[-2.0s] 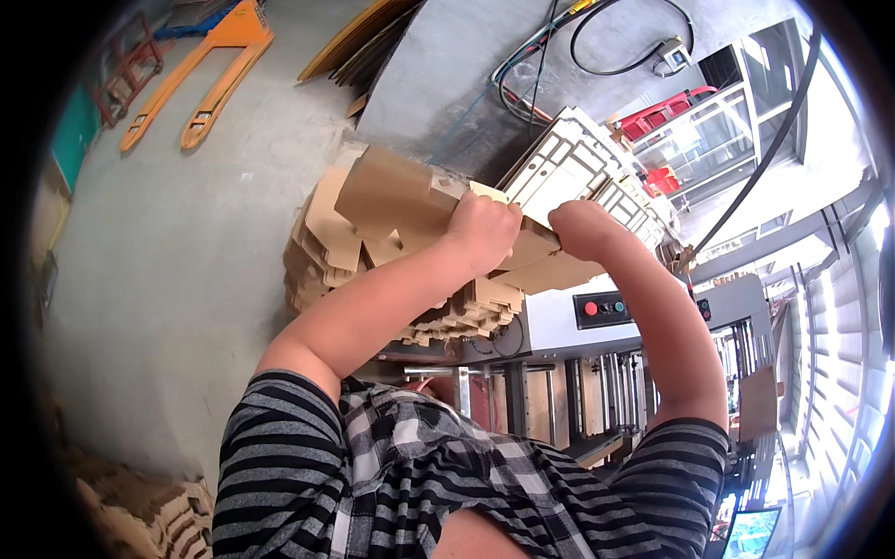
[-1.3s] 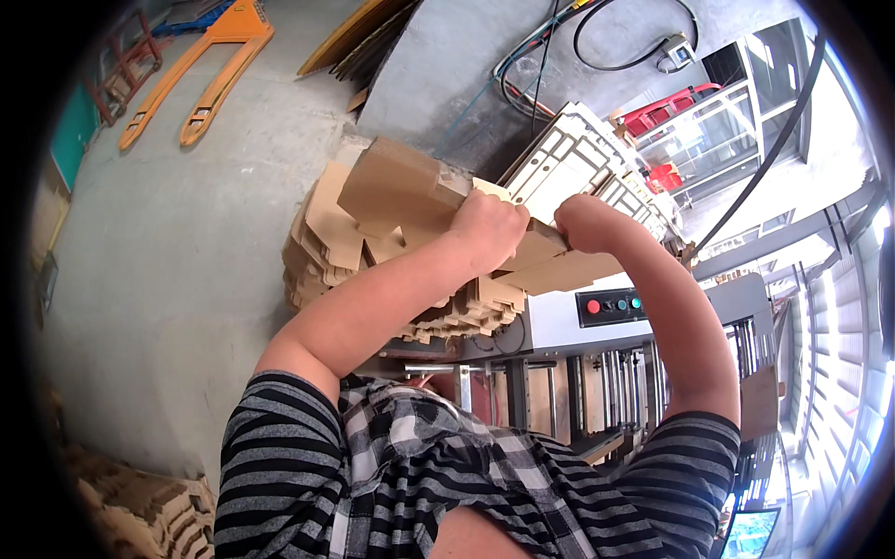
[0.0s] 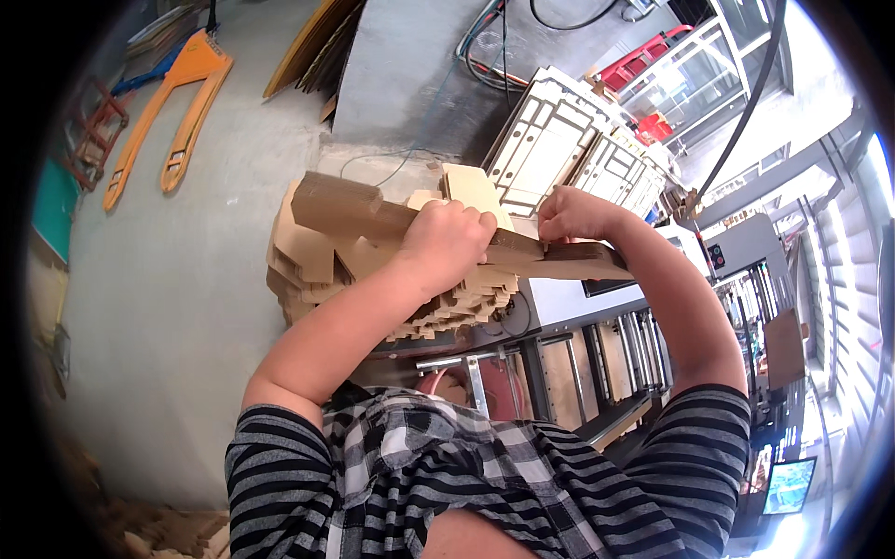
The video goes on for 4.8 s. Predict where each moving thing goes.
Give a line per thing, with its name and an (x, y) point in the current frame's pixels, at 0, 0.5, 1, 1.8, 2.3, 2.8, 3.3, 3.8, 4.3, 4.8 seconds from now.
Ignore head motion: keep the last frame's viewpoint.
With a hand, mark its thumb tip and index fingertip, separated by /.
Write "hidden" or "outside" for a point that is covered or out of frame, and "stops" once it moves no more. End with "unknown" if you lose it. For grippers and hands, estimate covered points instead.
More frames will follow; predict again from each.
bundle of die-cut brown cardboard blanks: (461, 240) (458, 230) (449, 221) (558, 224) outside (642, 535) (618, 530) (611, 530) (603, 529) (603, 534)
left hand: (482, 259)/(474, 231) (474, 246)/(464, 212) (461, 232)/(449, 195) (602, 331)/(675, 312) (628, 451)/(673, 451) (567, 426)/(619, 424) (540, 425)/(587, 417) (531, 423)/(573, 414) (521, 423)/(554, 414) (520, 429)/(546, 422)
right hand: (546, 237)/(550, 241) (664, 265)/(660, 277) (552, 321)/(555, 312) (608, 281)/(625, 276) outside (649, 544)/(642, 547) (630, 528)/(624, 532) (624, 542)/(615, 547) (616, 537)/(611, 540) (618, 527)/(611, 534)

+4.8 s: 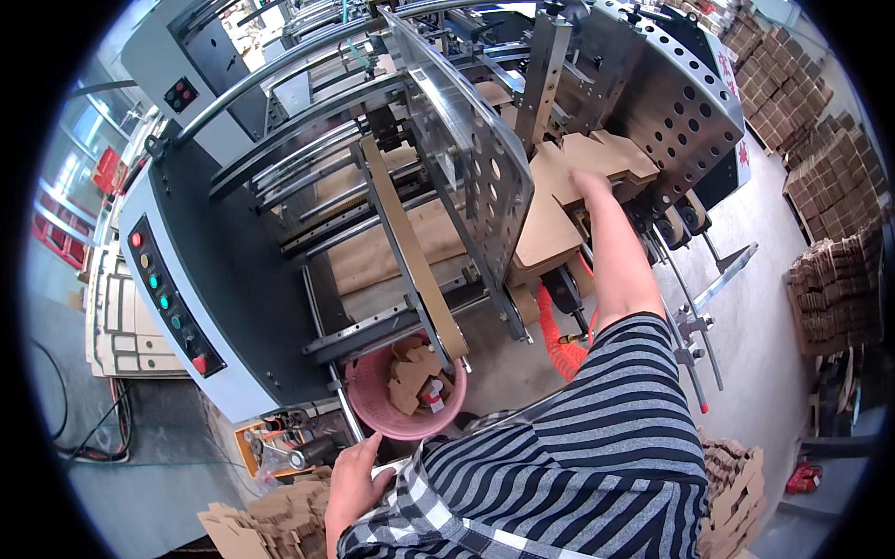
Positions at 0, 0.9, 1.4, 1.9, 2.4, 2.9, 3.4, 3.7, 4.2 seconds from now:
bundle of die-cut brown cardboard blanks: (576, 170) (573, 177) (582, 177) (565, 180) (560, 207) stops
bundle of die-cut brown cardboard blanks: (238, 539) (238, 539) (238, 539) (238, 539) (238, 539) (238, 539) (238, 539) outside (286, 536)
left hand: (391, 476)/(376, 438) (392, 469)/(381, 433) (393, 461)/(385, 425) (388, 460)/(379, 424) (344, 479)/(323, 450) outside outside outside outside
right hand: (566, 170)/(578, 172) (612, 152)/(619, 161) (606, 158)/(613, 165) (631, 168)/(631, 192) (589, 196)/(579, 189) (321, 535)/(308, 521) (255, 503)/(256, 480) (216, 476)/(224, 458) (224, 486)/(227, 467)

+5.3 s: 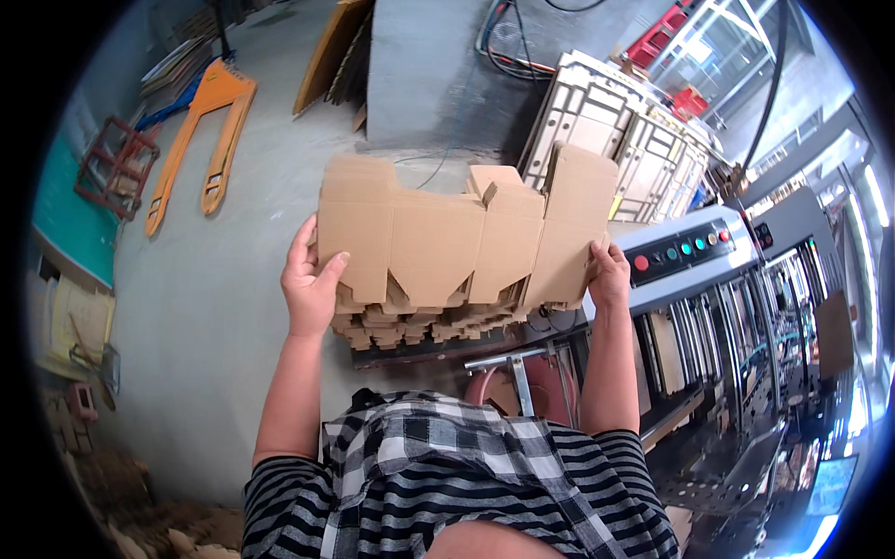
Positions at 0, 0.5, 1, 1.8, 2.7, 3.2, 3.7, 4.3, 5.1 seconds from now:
bundle of die-cut brown cardboard blanks: (464, 240) (548, 277) (483, 234) (474, 228) (552, 371) (558, 409) (537, 416) stops
left hand: (340, 255)/(314, 216) (438, 261)/(428, 212) (344, 232)/(329, 201) (477, 242)/(461, 208) (610, 374)/(599, 340) (614, 406)/(598, 388) (591, 411)/(576, 400) (583, 399)/(568, 393) (594, 420)/(592, 400)
right hand: (595, 242)/(593, 233) (676, 328)/(683, 310) (611, 271)/(617, 248) (588, 257)/(591, 239) (655, 405)/(656, 391) (649, 442)/(651, 434) (616, 438)/(606, 436) (633, 421)/(652, 411) (614, 427)/(613, 422)

